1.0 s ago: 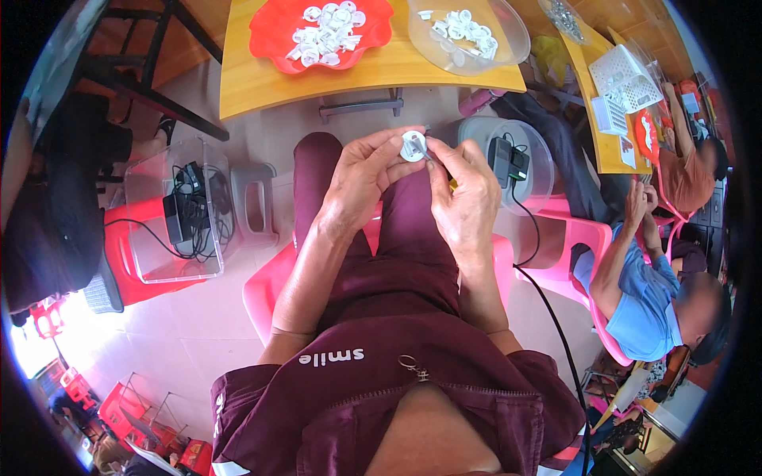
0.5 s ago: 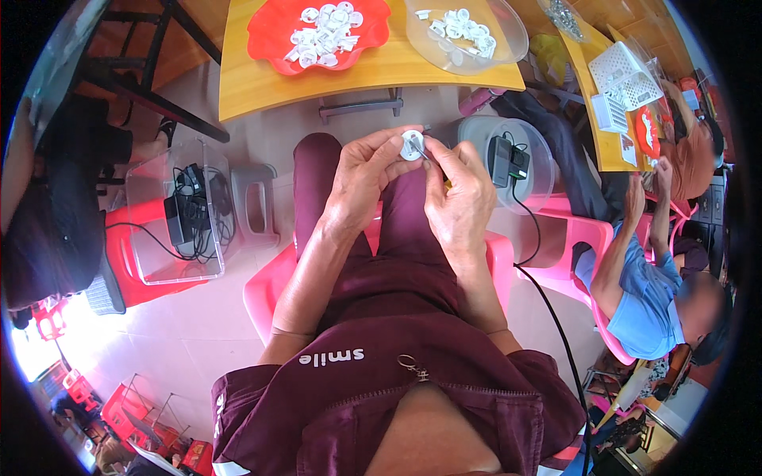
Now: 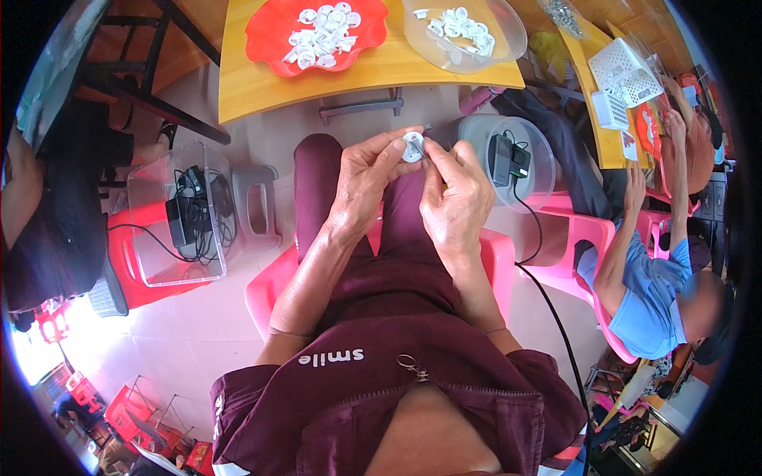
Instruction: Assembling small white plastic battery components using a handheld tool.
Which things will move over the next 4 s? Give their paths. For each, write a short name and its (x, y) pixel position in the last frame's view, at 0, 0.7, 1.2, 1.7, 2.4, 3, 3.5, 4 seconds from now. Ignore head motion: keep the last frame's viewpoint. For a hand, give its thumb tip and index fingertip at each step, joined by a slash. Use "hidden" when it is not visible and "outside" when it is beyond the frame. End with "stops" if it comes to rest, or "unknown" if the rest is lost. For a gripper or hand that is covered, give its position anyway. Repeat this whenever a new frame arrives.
small yellow-handled metal tool: (435, 169) (443, 165) (453, 162) (412, 187) (408, 184) stops
left hand: (401, 140)/(417, 129) (381, 136)/(408, 134) (382, 131)/(413, 131) outside/(443, 0) outside outside (415, 109)/(414, 98) (352, 42)/(346, 41)
right hand: (430, 164)/(428, 142) (437, 161)/(436, 149) (443, 154)/(445, 145) (409, 183)/(411, 180) (406, 180)/(410, 180) stops

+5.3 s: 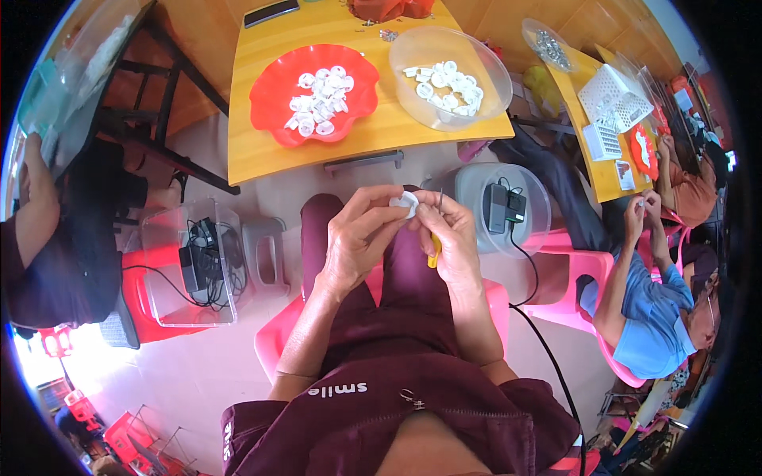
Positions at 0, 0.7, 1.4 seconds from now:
small yellow-handled metal tool: (435, 236) (443, 218) (436, 231)
left hand: (398, 224)/(405, 210) (393, 212)/(402, 187) (386, 208)/(397, 182)
right hand: (422, 206)/(411, 198) (418, 208)/(429, 191) (429, 226)/(421, 198)

